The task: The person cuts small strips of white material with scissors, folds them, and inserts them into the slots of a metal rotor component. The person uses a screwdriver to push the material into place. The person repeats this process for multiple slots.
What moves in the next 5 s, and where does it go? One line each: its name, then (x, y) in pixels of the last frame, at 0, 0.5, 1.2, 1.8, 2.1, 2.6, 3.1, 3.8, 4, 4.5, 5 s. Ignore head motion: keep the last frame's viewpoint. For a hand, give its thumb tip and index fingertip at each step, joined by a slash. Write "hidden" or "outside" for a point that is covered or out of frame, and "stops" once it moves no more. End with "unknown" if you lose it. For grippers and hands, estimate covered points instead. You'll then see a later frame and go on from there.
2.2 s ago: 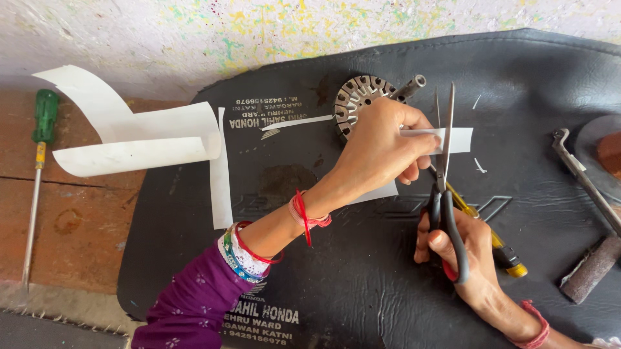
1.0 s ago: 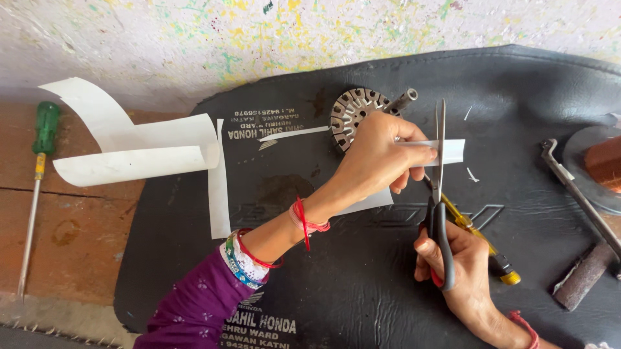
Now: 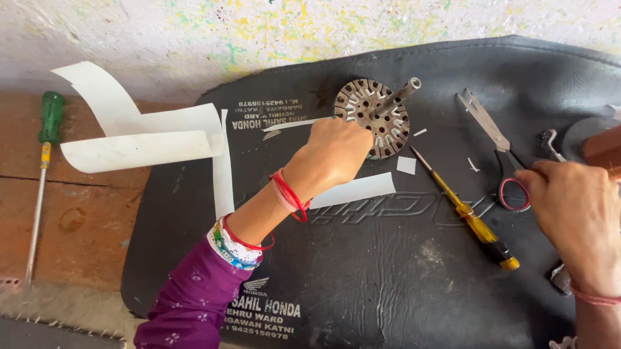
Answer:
scissors with black and red handles: (503, 147) (508, 136) stops
small white square of insulation paper: (407, 165) (407, 165) (415, 171) (427, 163) (427, 158) (435, 165) (428, 165) (427, 163) (426, 166) stops
left hand: (346, 152)/(348, 156) (358, 159)/(360, 164) (399, 171)/(401, 169) (424, 163)/(422, 151) (425, 153)/(425, 150) (434, 159)/(431, 163) (427, 155)/(420, 160) (422, 156)/(416, 160) (422, 156)/(418, 159) (423, 158)/(416, 164) (426, 163)/(424, 163)
right hand: (519, 175)/(535, 171) (459, 167)/(473, 161) (422, 167)/(427, 158) (437, 162)/(441, 156) (437, 155)/(433, 143) (454, 156)/(442, 157) (438, 160)/(429, 156) (439, 160)/(430, 155) (436, 164)/(429, 157) (435, 170)/(430, 162) (437, 169)/(431, 164)

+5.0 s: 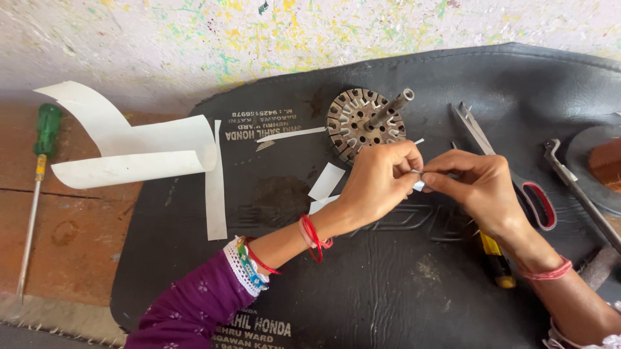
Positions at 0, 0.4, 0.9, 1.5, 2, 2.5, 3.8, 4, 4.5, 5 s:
small white square of insulation paper: (418, 181) (411, 188) (410, 190) (416, 192) (418, 192) (414, 192) (408, 188) (408, 189) (412, 190) (411, 172)
left hand: (417, 174)/(415, 174) (406, 182)/(405, 176) (398, 186)/(397, 185) (400, 188)/(401, 189) (399, 192)/(391, 196) (394, 203)/(393, 200) (395, 199)/(400, 184) (406, 199)/(401, 188) (408, 198)/(401, 187) (405, 182)/(406, 174)
right hand: (429, 180)/(423, 174) (422, 181)/(420, 172) (420, 187)/(419, 182) (428, 186)/(430, 189) (433, 187)/(425, 185) (436, 192)/(420, 186) (418, 200)/(419, 184) (419, 200)/(419, 192) (416, 197)/(417, 181) (420, 178)/(419, 172)

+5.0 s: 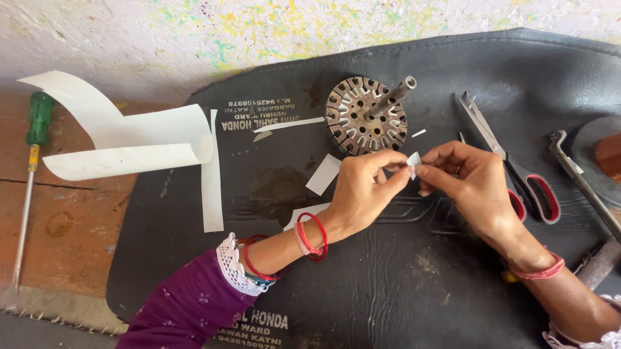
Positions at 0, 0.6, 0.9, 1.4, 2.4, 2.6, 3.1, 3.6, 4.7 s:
small white square of insulation paper: (412, 163) (403, 179) (405, 187) (405, 184) (406, 186) (407, 187) (407, 186) (405, 184) (403, 190)
left hand: (406, 173)/(407, 165) (398, 174)/(401, 162) (403, 180)/(404, 171) (397, 181)/(402, 171) (391, 184)/(391, 182) (391, 186)/(388, 185) (395, 194)/(383, 194) (388, 187)/(390, 183) (391, 189)/(383, 198)
right hand: (423, 170)/(421, 163) (417, 182)/(413, 162) (416, 182)/(411, 170) (416, 182)/(417, 173) (417, 184)/(411, 178) (418, 184)/(412, 181) (420, 183)/(412, 174) (411, 193)/(409, 171) (412, 193)/(409, 182)

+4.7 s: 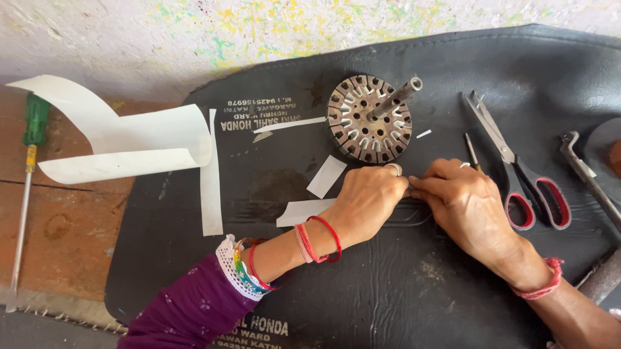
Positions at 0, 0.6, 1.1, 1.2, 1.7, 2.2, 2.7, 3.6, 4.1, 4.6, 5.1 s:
yellow-handled screwdriver: (478, 170) (478, 170) (478, 170) (478, 170) (478, 170) (478, 170) (494, 215) (480, 238) (479, 240) stops
left hand: (396, 190)/(387, 199) (399, 190)/(394, 194) (399, 190)/(403, 189) (406, 189)/(398, 193) (396, 193)/(393, 197) (403, 192)/(393, 196) (413, 195)/(392, 192) (410, 190)/(397, 197) (411, 191)/(397, 198) (408, 192)/(393, 198) (407, 192)/(397, 196)
right hand: (418, 194)/(415, 182) (424, 192)/(415, 187) (426, 189)/(416, 186) (423, 192)/(417, 184) (406, 191)/(414, 184) (409, 192)/(425, 178) (462, 184)/(495, 171) (441, 213)/(422, 188) (439, 228)/(420, 191) (449, 224)/(430, 190) (441, 216)/(432, 201)

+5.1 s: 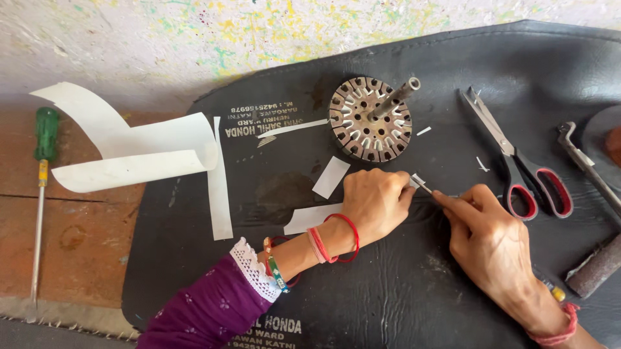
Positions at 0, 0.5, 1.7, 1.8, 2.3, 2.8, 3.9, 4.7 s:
yellow-handled screwdriver: (488, 238) (492, 245) (496, 246) (499, 247) (502, 245) (501, 243) (513, 235) (504, 193)
small white square of insulation paper: (416, 181) (415, 181) (414, 184) (415, 182) (417, 183) (418, 181) (420, 177) (411, 163)
left hand: (413, 188)/(403, 193) (411, 188)/(400, 194) (402, 193)/(404, 188) (400, 195)/(403, 189) (403, 193)/(403, 193) (415, 190)/(407, 188) (403, 180)/(414, 170) (409, 183)/(406, 172)
right hand: (448, 211)/(437, 196) (458, 223)/(442, 204) (460, 218)/(444, 202) (463, 224)/(442, 202) (462, 224)/(440, 205) (457, 223)/(441, 207) (467, 203)/(458, 182) (453, 179)/(442, 168)

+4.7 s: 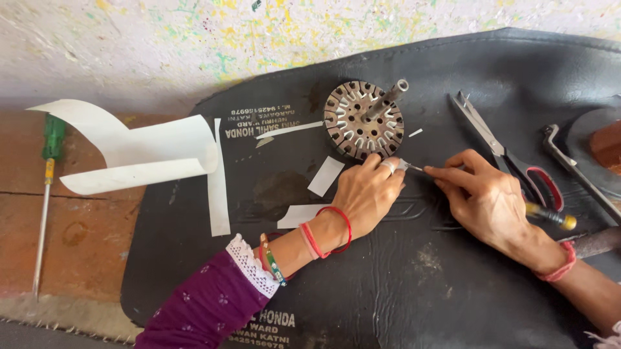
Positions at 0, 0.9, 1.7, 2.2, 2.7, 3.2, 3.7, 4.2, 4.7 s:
yellow-handled screwdriver: (488, 194) (486, 193) (489, 200) (488, 200) (486, 208) (519, 197) (507, 211) stops
long wide white paper strip: (312, 213) (312, 213) (319, 210) (314, 210) (315, 208) (324, 215) (318, 220) (328, 221) (328, 221)
left hand: (400, 185)/(397, 175) (394, 191)/(391, 187) (395, 195)/(393, 190) (390, 189)/(401, 154) (390, 187)/(399, 162) (385, 177)/(396, 147) (382, 173)/(389, 139) (395, 165)/(393, 155) (390, 160)/(390, 153)
right hand: (441, 181)/(430, 170) (445, 189)/(425, 172) (448, 184)/(429, 165) (445, 190)/(425, 173) (444, 206)/(420, 182) (429, 183)/(428, 163) (419, 177)/(402, 164) (412, 152)/(408, 141) (407, 160)/(407, 149)

